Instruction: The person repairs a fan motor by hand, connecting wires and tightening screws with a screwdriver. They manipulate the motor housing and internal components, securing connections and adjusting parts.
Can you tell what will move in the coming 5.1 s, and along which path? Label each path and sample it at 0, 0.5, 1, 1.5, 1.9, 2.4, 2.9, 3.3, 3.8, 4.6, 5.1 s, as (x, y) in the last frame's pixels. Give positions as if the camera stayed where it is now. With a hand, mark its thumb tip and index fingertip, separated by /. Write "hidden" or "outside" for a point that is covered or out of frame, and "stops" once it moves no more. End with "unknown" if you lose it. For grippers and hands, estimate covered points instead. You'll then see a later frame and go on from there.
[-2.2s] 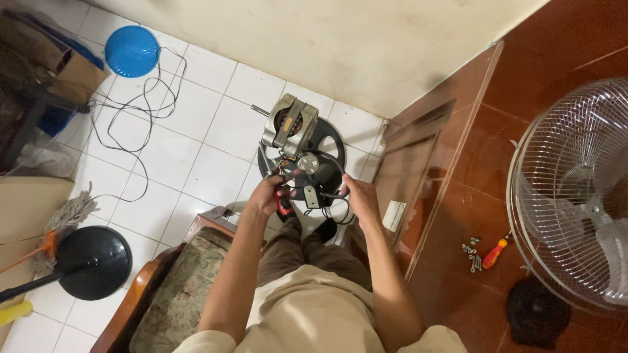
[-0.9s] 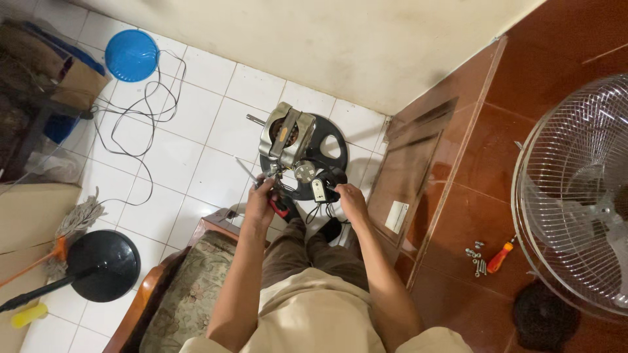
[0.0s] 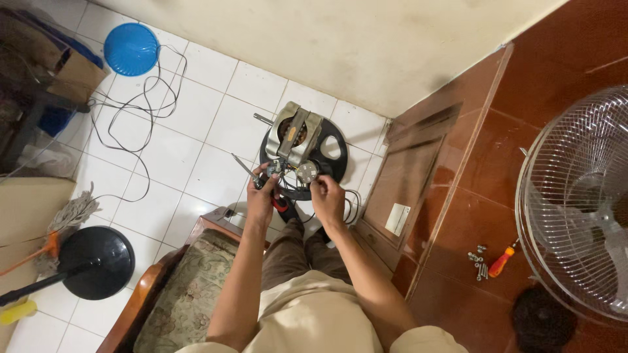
red and black screwdriver: (268, 191) (267, 190) (275, 189) (282, 194) (276, 194) (275, 199) (274, 205) (266, 204) (273, 194) stops
left hand: (277, 176)/(270, 165) (279, 178)/(274, 166) (284, 177)/(284, 171) (278, 172)/(291, 179) (290, 179)/(291, 181) (288, 184)/(291, 187) (289, 193)/(291, 195) (271, 179)/(280, 188) (287, 181)/(287, 178) (277, 176)/(281, 175) (276, 177)/(280, 178)
right hand: (313, 181)/(314, 182) (285, 171)/(290, 181) (288, 175)/(287, 177) (289, 176)/(292, 175) (289, 180)/(306, 175) (293, 182)/(307, 182) (293, 184)/(299, 186) (295, 186)/(295, 186) (297, 186)/(299, 188) (297, 184)/(296, 185) (302, 185)/(307, 183)

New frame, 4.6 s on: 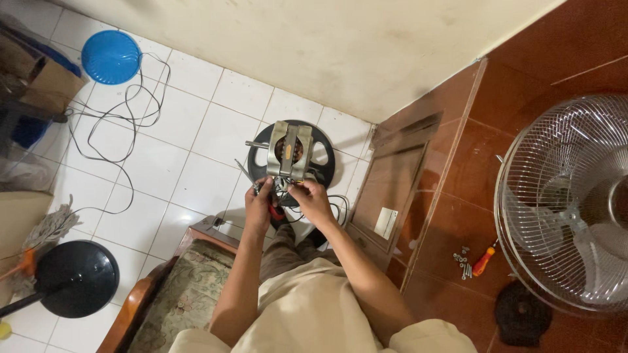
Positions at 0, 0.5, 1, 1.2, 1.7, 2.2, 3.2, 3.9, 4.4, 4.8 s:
red and black screwdriver: (265, 199) (264, 200) (265, 198) (260, 191) (266, 196) (270, 196) (270, 196) (264, 193) (257, 186) (262, 191)
left hand: (269, 181)/(273, 180) (269, 182)/(273, 182) (279, 184)/(279, 181) (277, 184)/(276, 182) (282, 187)/(283, 179) (282, 185)/(278, 178) (280, 184)/(279, 182) (272, 182)/(269, 178) (261, 172)/(260, 167) (265, 174)/(267, 174)
right hand: (290, 188)/(289, 189) (295, 189)/(299, 186) (293, 187)/(296, 188) (295, 189)/(297, 190) (296, 182)/(302, 181) (297, 180)/(302, 179) (296, 180)/(298, 179) (316, 178)/(323, 172) (305, 177)/(307, 195) (304, 182)/(302, 187)

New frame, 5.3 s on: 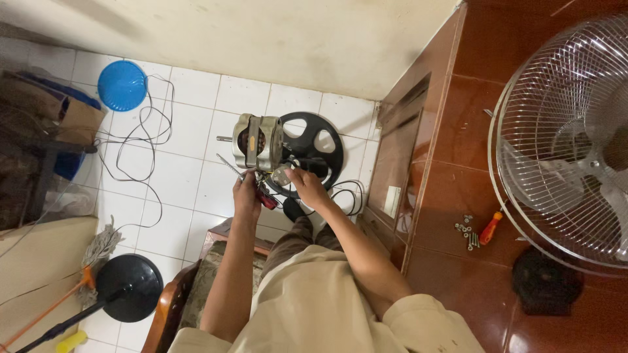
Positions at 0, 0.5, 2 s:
red and black screwdriver: (255, 190) (259, 194) (230, 148)
left hand: (251, 171)/(253, 170) (255, 174)/(255, 176) (261, 162)/(233, 120)
right hand: (288, 171)/(294, 183) (307, 157)/(314, 172) (283, 175)/(298, 173)

